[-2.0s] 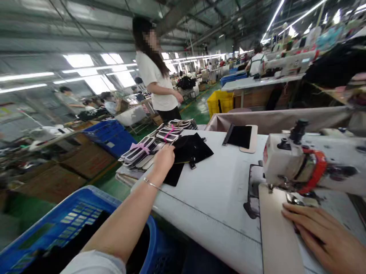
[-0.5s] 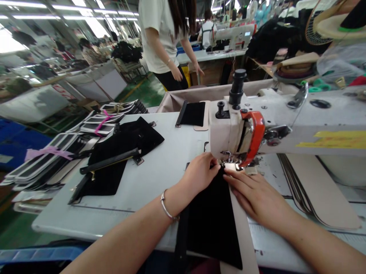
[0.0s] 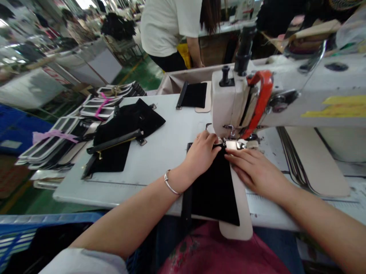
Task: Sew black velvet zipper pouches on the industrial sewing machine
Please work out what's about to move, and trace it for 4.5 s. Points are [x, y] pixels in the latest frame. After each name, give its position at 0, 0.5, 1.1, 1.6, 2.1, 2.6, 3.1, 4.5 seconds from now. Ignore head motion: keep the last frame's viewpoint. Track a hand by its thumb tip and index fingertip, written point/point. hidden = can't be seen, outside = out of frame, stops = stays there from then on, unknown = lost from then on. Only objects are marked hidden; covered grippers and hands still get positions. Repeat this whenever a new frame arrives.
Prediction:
black velvet zipper pouch panel: [212, 186] [210, 177] [209, 188] [209, 185] [207, 172] [206, 162] [205, 153] [203, 133]
beige rounded strip: [240, 194] [240, 200] [238, 197] [237, 194] [235, 181] [235, 179] [233, 164] [230, 148]
left hand: [220, 150]/[222, 151] [225, 199]/[230, 195] [222, 157]/[226, 152] [220, 152]/[224, 149] [225, 223]/[234, 216] [224, 190]/[233, 180] [226, 185]/[231, 177] [219, 161]/[225, 159]
right hand: [235, 169]/[223, 157] [235, 180]/[224, 166] [236, 179]/[225, 164] [235, 174]/[224, 161] [251, 225]/[236, 211] [250, 227]/[228, 215] [245, 205]/[225, 194] [237, 174]/[227, 164]

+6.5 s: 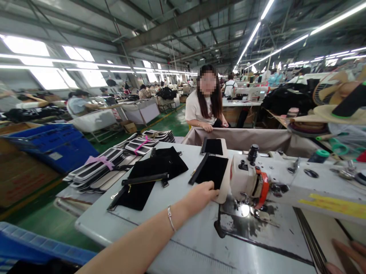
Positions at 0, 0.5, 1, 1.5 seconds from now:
beige rounded strip: [329, 240] [360, 255] outside [245, 272]
left hand: [217, 195]/[219, 193] [221, 202]/[227, 195] [231, 222]/[240, 224] [227, 220]/[235, 222]

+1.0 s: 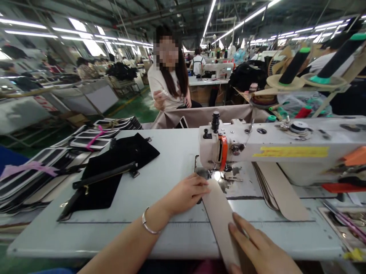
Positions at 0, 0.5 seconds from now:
beige rounded strip: [224, 225] [215, 224]

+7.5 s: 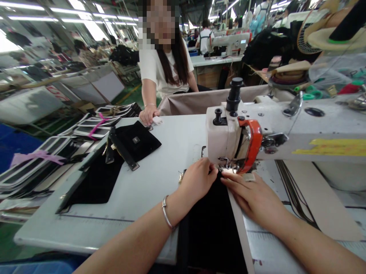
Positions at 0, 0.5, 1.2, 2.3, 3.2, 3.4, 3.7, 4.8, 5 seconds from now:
black velvet zipper pouch panel: [212, 225] [215, 223] [208, 224] [206, 224] [206, 209] [206, 210] [206, 212] [205, 189] [204, 189]
beige rounded strip: [242, 228] [243, 229] [241, 235] [241, 235] [237, 222] [238, 220] [238, 219] [233, 200] [233, 199]
left hand: [214, 169]/[213, 172] [214, 167]/[214, 170] [218, 186]/[223, 177] [217, 187]/[222, 178] [228, 273]/[237, 261] outside/[238, 271] [225, 214]/[231, 201] [222, 241]/[231, 236] [223, 241]/[231, 237]
right hand: [235, 191]/[222, 181] [236, 191]/[221, 182] [236, 195]/[222, 187] [237, 194]/[224, 190] [262, 270]/[244, 252] outside/[239, 254] outside/[233, 263] [247, 249]/[236, 242] [248, 250]/[231, 238]

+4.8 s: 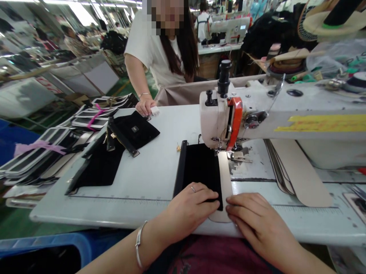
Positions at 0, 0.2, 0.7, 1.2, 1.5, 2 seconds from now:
black velvet zipper pouch panel: [200, 171] [200, 171] [197, 164] [197, 156] [196, 155] [198, 149]
beige rounded strip: [225, 179] [225, 178] [223, 170] [223, 163] [223, 163] [222, 158]
left hand: [214, 211]/[222, 208] [215, 211]/[222, 208] [214, 201]/[219, 200] [215, 185]/[218, 183] [212, 186]/[219, 185] [212, 178]/[218, 177]
right hand: [235, 217]/[226, 212] [236, 218]/[222, 210] [235, 211]/[217, 203] [233, 197]/[218, 189] [232, 197]/[219, 191] [230, 191]/[218, 182]

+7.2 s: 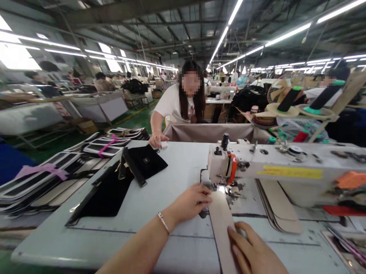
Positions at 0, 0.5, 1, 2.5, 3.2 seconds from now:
beige rounded strip: [224, 232] [224, 241] [219, 242] [223, 227] [220, 212]
left hand: [209, 207]/[216, 205] [207, 206]/[215, 203] [207, 200]/[215, 201] [209, 195]/[217, 198] [208, 197]/[216, 198]
right hand: [238, 252]/[227, 234] [238, 227]/[219, 217] [230, 207]/[221, 201] [231, 204]/[222, 201] [230, 208]/[222, 202]

